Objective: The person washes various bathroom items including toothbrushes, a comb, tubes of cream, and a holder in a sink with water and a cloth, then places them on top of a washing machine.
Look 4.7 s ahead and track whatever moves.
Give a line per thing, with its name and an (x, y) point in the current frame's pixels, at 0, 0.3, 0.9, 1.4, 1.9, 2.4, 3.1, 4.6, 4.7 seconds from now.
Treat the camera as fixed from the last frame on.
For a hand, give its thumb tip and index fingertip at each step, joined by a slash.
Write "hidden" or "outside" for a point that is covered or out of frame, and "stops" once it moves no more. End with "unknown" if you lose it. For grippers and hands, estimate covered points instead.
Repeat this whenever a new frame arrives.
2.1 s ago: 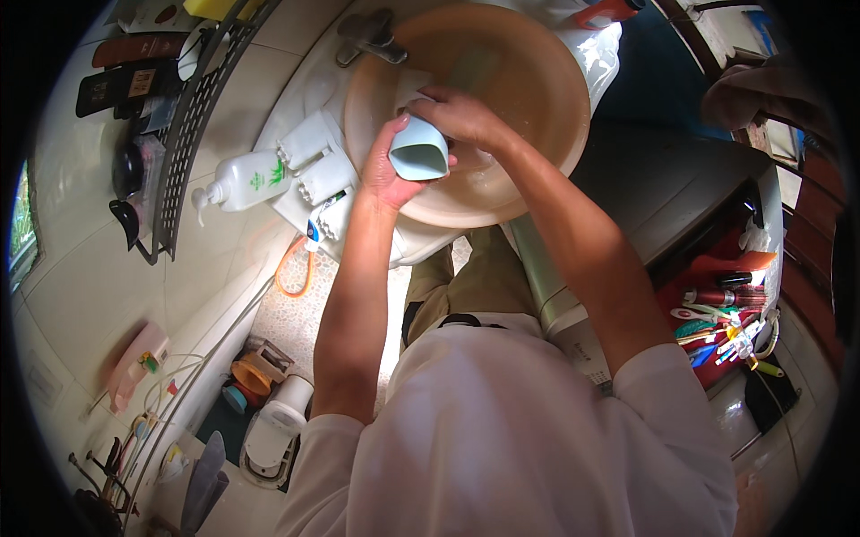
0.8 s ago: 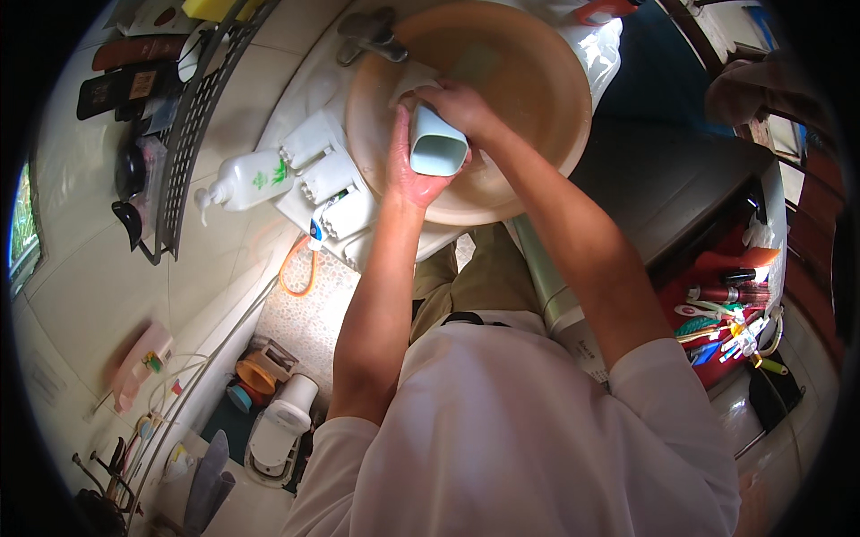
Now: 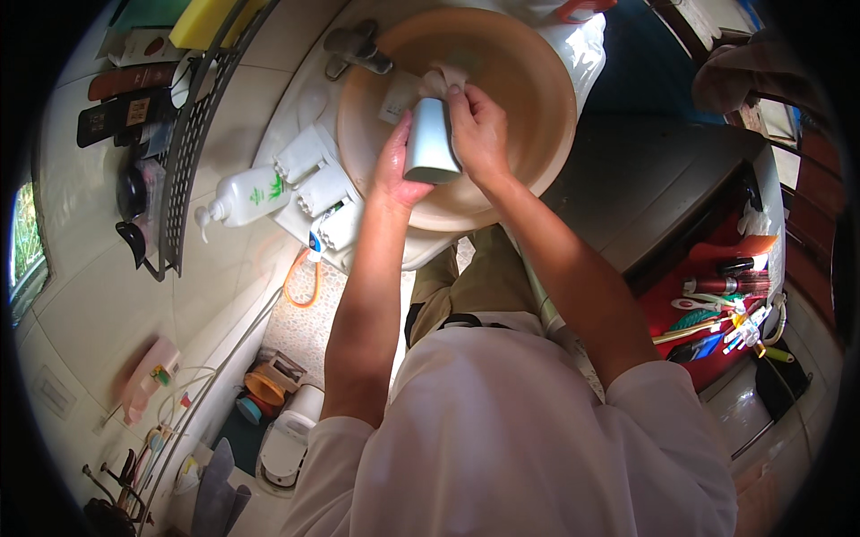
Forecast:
light blue cup: (431, 141) (395, 137) (389, 149) (389, 131) (391, 131) (380, 147) (399, 142) (412, 138) (413, 137)
small white cloth: (442, 81) (407, 109) (425, 103) (438, 99) (426, 100) (433, 122) hidden hidden hidden
left hand: (408, 111)/(437, 107) (376, 110)/(411, 101) (366, 129)/(387, 125) (361, 119)/(385, 118) (377, 117)/(401, 108) (384, 118)/(403, 112) (409, 116)/(414, 109) (393, 114)/(419, 121) (396, 115)/(418, 122)
right hand: (456, 88)/(450, 103) (405, 144)/(421, 147) (454, 93)/(458, 81) (445, 125)/(448, 100) (440, 121)/(441, 100) (459, 181)/(435, 140) (440, 178)/(454, 160) (424, 180)/(430, 159) (420, 168)/(424, 155)

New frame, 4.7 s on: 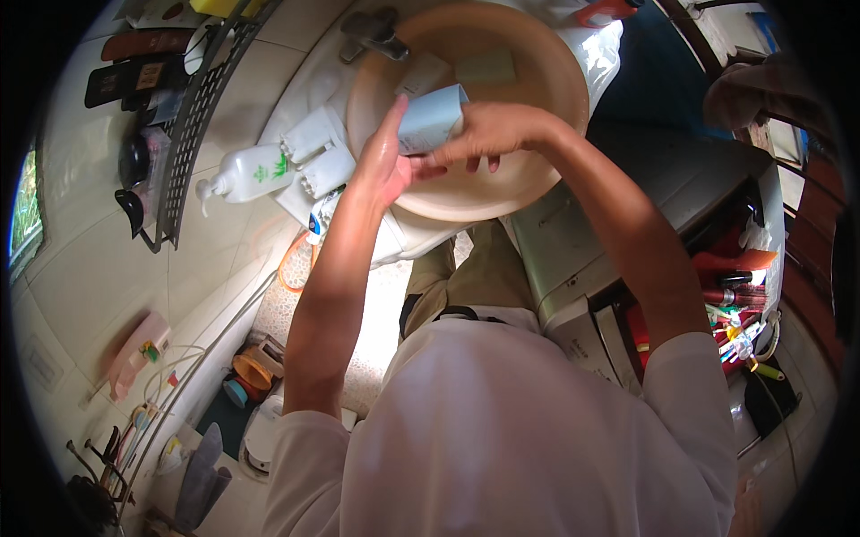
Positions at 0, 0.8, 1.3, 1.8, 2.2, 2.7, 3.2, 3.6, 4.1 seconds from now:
light blue cup: (433, 119) (423, 116) (442, 135) (458, 135) (462, 162) (457, 168) (457, 168) (457, 168) hidden
pale green cup: (484, 67) (484, 67) (484, 67) (484, 67) (484, 67) (456, 80) (444, 100) (429, 124) (448, 116)
small white cloth: hidden (480, 127) hidden hidden hidden hidden (440, 99) (428, 75) (456, 72)
left hand: (412, 100)/(432, 109) (432, 133)/(401, 83) (435, 122)/(438, 119) (442, 118)/(457, 134) (449, 134)/(440, 131) (451, 82)/(457, 89) (413, 92)/(456, 90) (419, 87)/(449, 87) (445, 98)/(457, 98)
right hand: (432, 154)/(436, 143) (459, 148)/(439, 108) (452, 184)/(435, 165) (473, 160)/(493, 140) (486, 61)/(477, 46) (451, 90)/(469, 73) (416, 131)/(417, 102) (436, 78)/(432, 94) (453, 92)/(459, 84)

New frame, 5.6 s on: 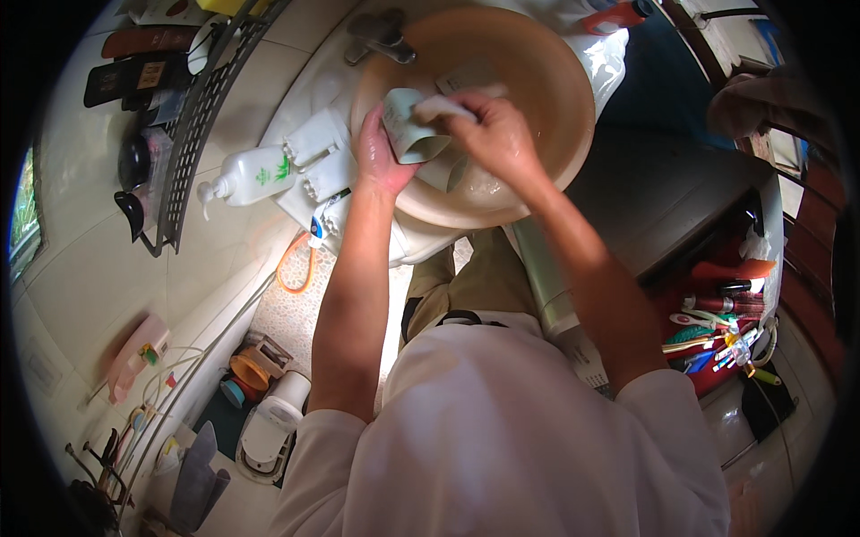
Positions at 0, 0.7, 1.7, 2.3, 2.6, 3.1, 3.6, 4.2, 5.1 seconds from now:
pale green cup: (414, 126) (449, 127) (440, 138) (428, 111) (422, 120) (421, 126) (450, 112) (419, 104) (411, 113)
small white cloth: (450, 106) (436, 81) (433, 99) (469, 117) (448, 114) (443, 115) hidden hidden hidden
left hand: (382, 108)/(412, 98) (432, 92)/(447, 95) (414, 96)/(441, 94) (399, 89)/(447, 92) (401, 99)/(442, 91) (397, 96)/(447, 80) (420, 82)/(424, 83) (395, 84)/(427, 75) (391, 90)/(403, 85)
right hand: (451, 120)/(441, 108) (445, 88)/(439, 90) (434, 121)/(441, 103) (435, 176)/(441, 150) (450, 154)/(437, 135) (470, 151)/(450, 129) (474, 160)/(470, 142) (425, 139)/(421, 147) (438, 100)/(405, 93)

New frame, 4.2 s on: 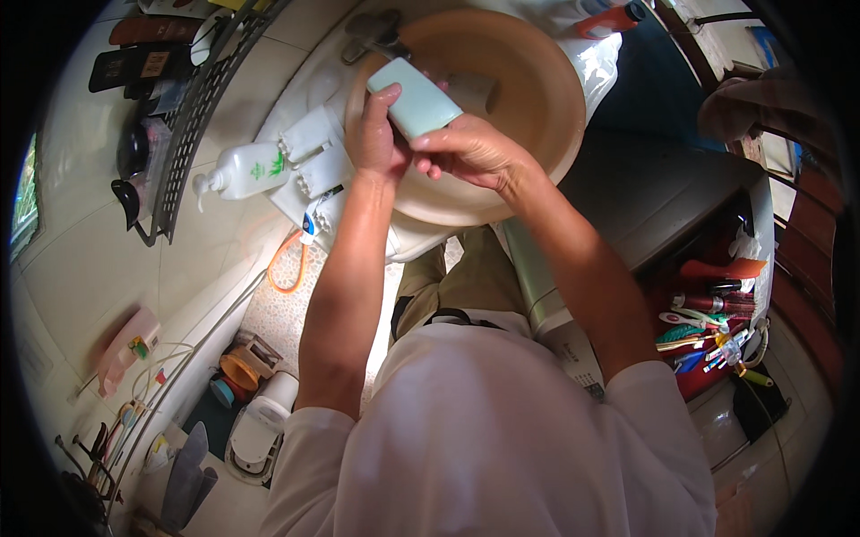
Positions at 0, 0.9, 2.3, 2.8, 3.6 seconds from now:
pale green cup: (414, 102) (405, 112) (444, 161) (441, 147) (441, 147)
white-grey cup: (470, 91) (470, 91) (453, 90) (420, 104) (408, 95)
left hand: (392, 82)/(423, 76) (387, 89)/(400, 85) (459, 125)/(420, 112) (391, 87)/(411, 81) (412, 89)/(388, 77)
right hand: (419, 136)/(415, 144) (432, 98)/(401, 91) (463, 103)/(482, 93) (473, 93)/(485, 95) (524, 83)/(523, 75)

